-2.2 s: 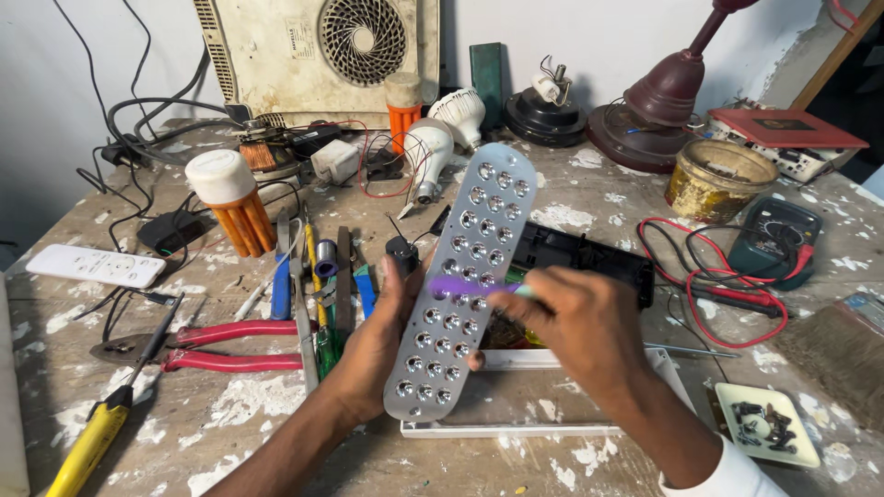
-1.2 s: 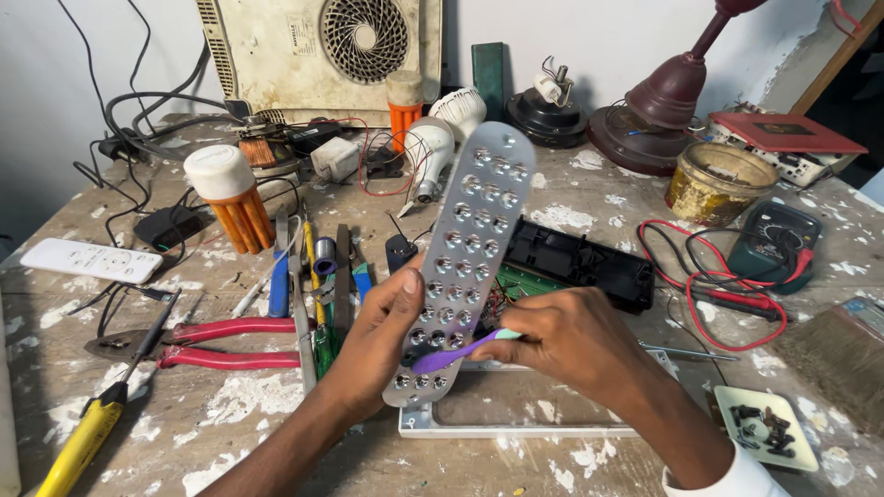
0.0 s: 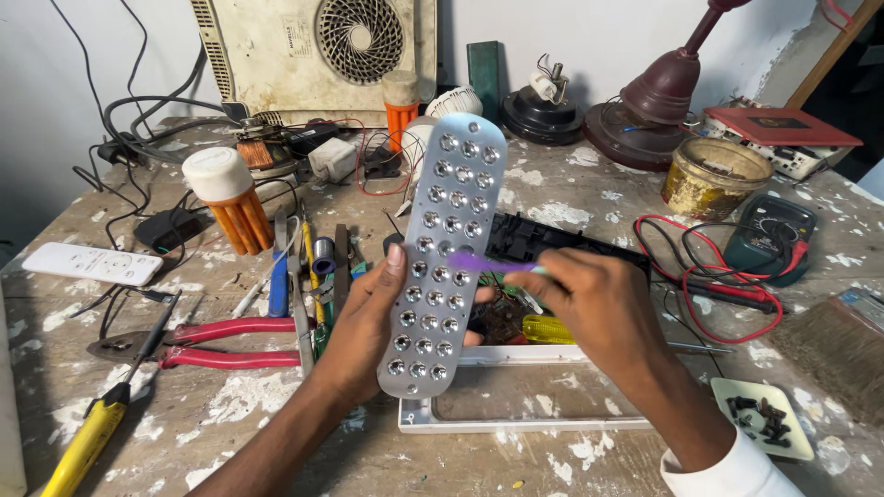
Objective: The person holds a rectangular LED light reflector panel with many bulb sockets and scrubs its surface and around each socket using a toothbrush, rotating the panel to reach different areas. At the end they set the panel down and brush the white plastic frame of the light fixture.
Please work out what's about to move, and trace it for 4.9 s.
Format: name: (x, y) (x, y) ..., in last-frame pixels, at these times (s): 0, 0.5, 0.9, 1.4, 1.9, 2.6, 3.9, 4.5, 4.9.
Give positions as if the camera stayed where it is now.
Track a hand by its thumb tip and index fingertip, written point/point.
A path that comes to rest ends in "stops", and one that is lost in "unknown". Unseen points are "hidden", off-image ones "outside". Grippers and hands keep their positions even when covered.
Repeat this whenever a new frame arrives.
silver LED reflector panel: (443, 257) (426, 241) (447, 263) (453, 274) (465, 286) (463, 289) (443, 270) (421, 234) (428, 233)
purple toothbrush: (510, 266) (478, 329) (536, 246) (546, 239) (584, 206) (564, 214) (525, 247) (492, 297) (497, 281)
left hand: (393, 247)/(461, 254) (377, 241)/(439, 236) (402, 251)/(464, 257) (419, 261)/(467, 257) (449, 297)/(480, 275) (443, 297)/(477, 272) (430, 293)/(456, 252) (404, 248)/(434, 229) (410, 247)/(444, 238)
right hand: (516, 284)/(551, 285) (491, 344)/(498, 334) (535, 263)/(571, 276) (543, 254)/(574, 264) (581, 218)/(617, 252) (563, 227)/(596, 247) (524, 259)/(557, 271) (493, 306)/(510, 300) (510, 286)/(546, 295)

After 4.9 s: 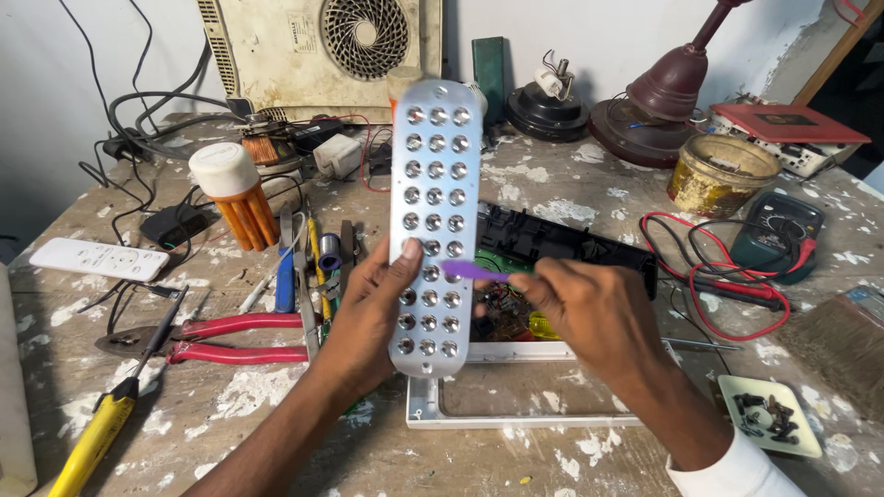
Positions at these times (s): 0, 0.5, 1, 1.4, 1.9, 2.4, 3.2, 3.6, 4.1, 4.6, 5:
silver LED reflector panel: (434, 229) (414, 222) (410, 220) (430, 228) (427, 226) (434, 230) (446, 238) stops
purple toothbrush: (503, 277) (503, 278) (502, 271) (479, 319) (490, 305) (491, 305) (510, 275) (495, 300) (494, 314) (505, 295) (506, 283)
left hand: (416, 244)/(450, 234) (396, 236)/(424, 218) (395, 240)/(422, 223) (409, 243)/(444, 228) (409, 240)/(446, 228) (413, 244)/(449, 230) (422, 249)/(454, 239) (419, 250)/(454, 241) (411, 244)/(458, 247) (410, 243)/(457, 248) (405, 243)/(448, 246)
right hand: (515, 283)/(552, 292) (514, 283)/(558, 297) (513, 278)/(558, 291) (493, 322)/(524, 316) (500, 309)/(536, 310) (501, 309)/(528, 309) (517, 281)/(542, 283) (505, 304)/(536, 305) (503, 318)/(522, 318) (516, 300)/(543, 305) (521, 286)/(552, 289)

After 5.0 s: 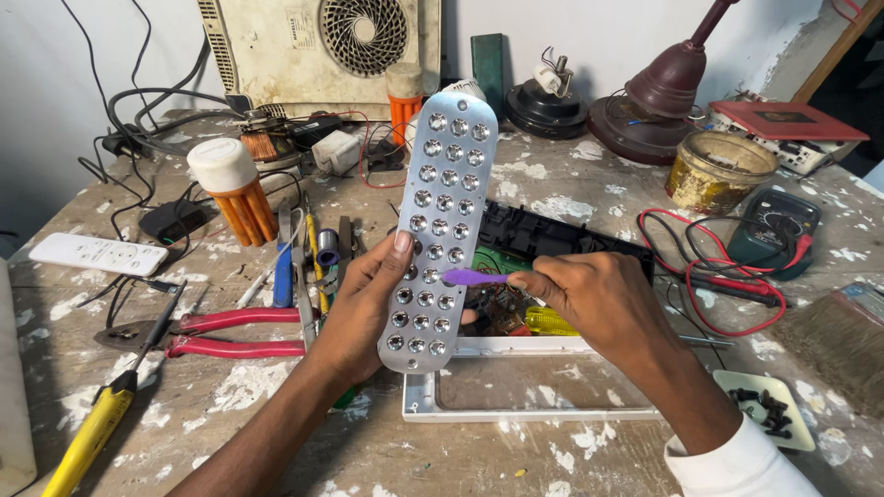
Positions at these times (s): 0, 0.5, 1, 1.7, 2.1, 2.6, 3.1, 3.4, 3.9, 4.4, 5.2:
silver LED reflector panel: (438, 233) (432, 227) (407, 208) (371, 192) (342, 180) (352, 202) (350, 207) (345, 205) (340, 205) (339, 225) (328, 214)
purple toothbrush: (504, 279) (499, 286) (484, 320) (495, 306) (487, 308) (515, 263) (524, 250) (493, 278) (507, 260) (507, 260) (503, 266)
left hand: (402, 238)/(446, 242) (397, 233)/(447, 232) (369, 220)/(423, 211) (349, 213)/(367, 164) (363, 220)/(399, 179) (386, 222)/(399, 185) (374, 221)/(387, 192) (364, 218)/(378, 186) (365, 220)/(379, 194) (430, 265)/(429, 222) (413, 242)/(437, 216)
right hand: (519, 282)/(550, 285) (509, 291)/(549, 298) (497, 325)/(526, 323) (507, 310)/(556, 305) (495, 313)/(536, 304) (523, 269)/(565, 276) (532, 254)/(557, 262) (501, 282)/(536, 286) (516, 264)/(532, 280) (517, 266)/(529, 283) (511, 271)/(528, 276)

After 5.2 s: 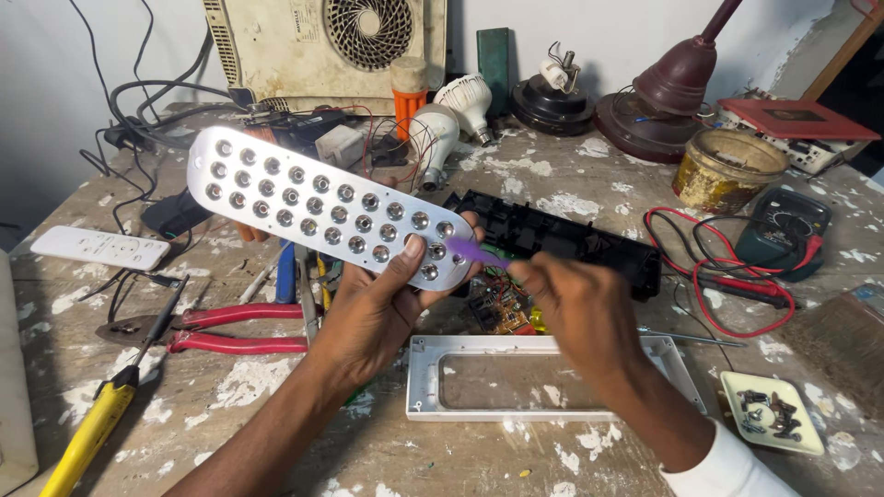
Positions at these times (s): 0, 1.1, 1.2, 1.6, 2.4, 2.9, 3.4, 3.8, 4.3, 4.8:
silver LED reflector panel: (331, 210) (349, 228) (353, 231) (365, 231) (463, 274) (460, 259) (463, 269) (460, 265) (466, 279) (466, 282)
purple toothbrush: (507, 264) (502, 260) (507, 260) (483, 277) (481, 291) (461, 329) (475, 308) (480, 299) (519, 256) (554, 226)
left hand: (418, 239)/(441, 213) (329, 215)/(447, 215) (330, 220)/(446, 214) (332, 223)/(454, 221) (382, 242)/(501, 295) (375, 239)/(484, 298) (384, 231)/(490, 311) (370, 227)/(487, 303) (442, 297)/(489, 323) (441, 315)/(474, 333)
right hand: (516, 269)/(532, 274) (510, 267)/(532, 278) (516, 266)/(538, 280) (493, 287)/(518, 291) (491, 300)/(532, 303) (475, 334)/(521, 325) (484, 311)/(518, 304) (487, 302)/(536, 309) (527, 260)/(558, 269) (564, 235)/(579, 251)

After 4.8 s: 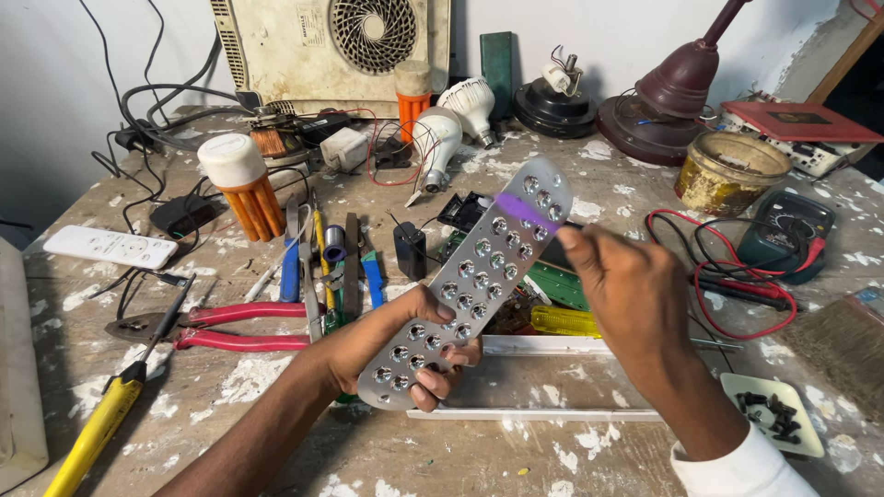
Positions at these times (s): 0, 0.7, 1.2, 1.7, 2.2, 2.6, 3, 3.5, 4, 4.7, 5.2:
silver LED reflector panel: (467, 283) (482, 214) (469, 214) (463, 216) (470, 227) (476, 231) (478, 219) (474, 222) (471, 215) (452, 239) (446, 257)
purple toothbrush: (555, 228) (517, 277) (543, 243) (541, 242) (549, 240) (574, 212) (543, 242) (549, 234) (507, 255) (508, 260) (546, 263)
left hand: (442, 315)/(475, 333) (460, 309)/(478, 256) (441, 300)/(440, 212) (442, 292)/(434, 213) (438, 305)/(438, 220) (443, 304)/(449, 214) (437, 298)/(449, 202) (435, 301)/(447, 205) (440, 299)/(397, 197) (433, 303)/(412, 206) (443, 301)/(430, 220)
right hand: (564, 237)/(581, 252) (527, 281)/(566, 279) (551, 250)/(582, 269) (548, 250)/(580, 267) (551, 249)/(580, 268) (580, 225)/(600, 245) (550, 253)/(567, 259) (554, 242)/(587, 268) (520, 267)/(554, 276) (518, 271)/(555, 269) (543, 245)/(585, 252)

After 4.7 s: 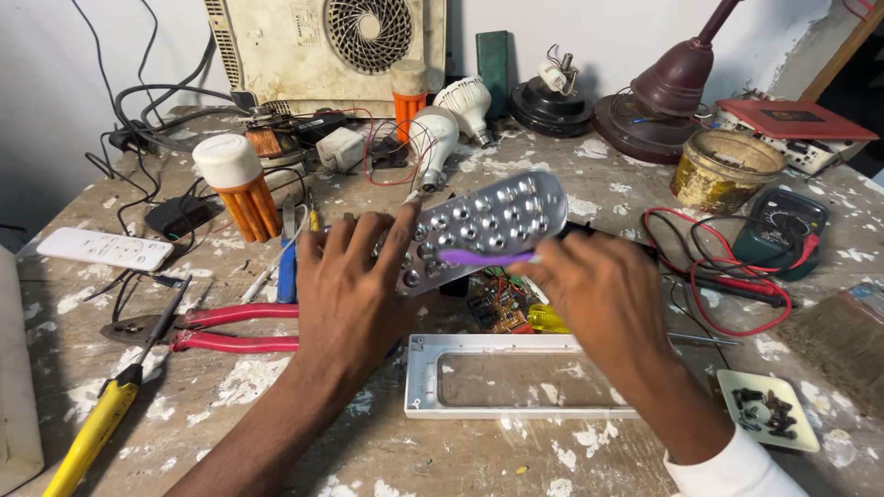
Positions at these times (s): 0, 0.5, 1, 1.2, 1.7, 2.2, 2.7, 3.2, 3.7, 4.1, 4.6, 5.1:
silver LED reflector panel: (449, 239) (443, 257) (445, 253) (446, 252) (468, 276) (478, 242) (458, 245) (422, 240) (450, 260) (442, 262) (453, 280) (447, 278)
purple toothbrush: (506, 260) (543, 262) (565, 248) (568, 247) (550, 261) (582, 236) (553, 239) (503, 284) (523, 248) (496, 286) (561, 213) (524, 255)
left hand: (431, 303)/(409, 206) (441, 300)/(427, 220) (438, 302)/(410, 214) (430, 300)/(408, 213) (450, 330)/(436, 228) (443, 291)/(319, 163) (455, 286)/(483, 281) (390, 233)/(419, 215) (410, 236)/(463, 240) (406, 245)/(448, 216) (427, 273)/(455, 212) (421, 265)/(447, 209)
right hand: (516, 271)/(552, 268) (540, 244)/(582, 250) (575, 212)/(611, 218) (588, 211)/(617, 219) (563, 231)/(593, 241) (609, 208)/(612, 250) (578, 219)/(589, 262) (512, 279)/(554, 269) (526, 256)/(583, 264) (502, 293)/(550, 287) (569, 222)/(617, 244) (532, 264)/(568, 262)

